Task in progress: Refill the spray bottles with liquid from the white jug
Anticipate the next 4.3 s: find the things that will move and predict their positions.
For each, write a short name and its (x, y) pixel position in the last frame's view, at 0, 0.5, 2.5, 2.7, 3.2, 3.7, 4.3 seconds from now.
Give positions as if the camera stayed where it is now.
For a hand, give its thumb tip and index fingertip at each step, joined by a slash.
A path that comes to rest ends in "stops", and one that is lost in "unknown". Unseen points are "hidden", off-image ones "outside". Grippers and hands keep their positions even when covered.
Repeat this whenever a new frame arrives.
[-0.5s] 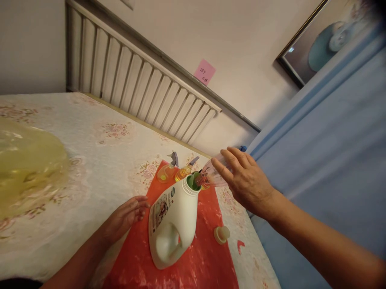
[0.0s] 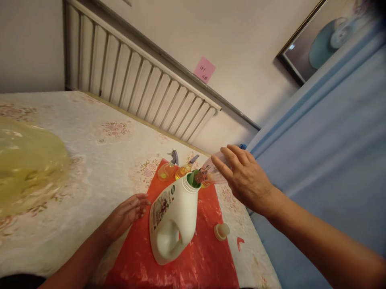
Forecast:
clear pink spray bottle: (216, 169) (221, 181) hidden (205, 277) (205, 281) (211, 283) (214, 282)
grey and pale green spray trigger head with tube: hidden (201, 227) (215, 199) (251, 203) (270, 232) (257, 258) (255, 254)
left hand: (141, 200)/(146, 196) (130, 210)/(135, 204) unknown
right hand: (227, 171)/(213, 158) (223, 193)/(223, 168) (213, 197)/(210, 197) (247, 204)/(239, 199) (267, 236)/(257, 222) (252, 264)/(242, 249) (242, 262)/(236, 249)

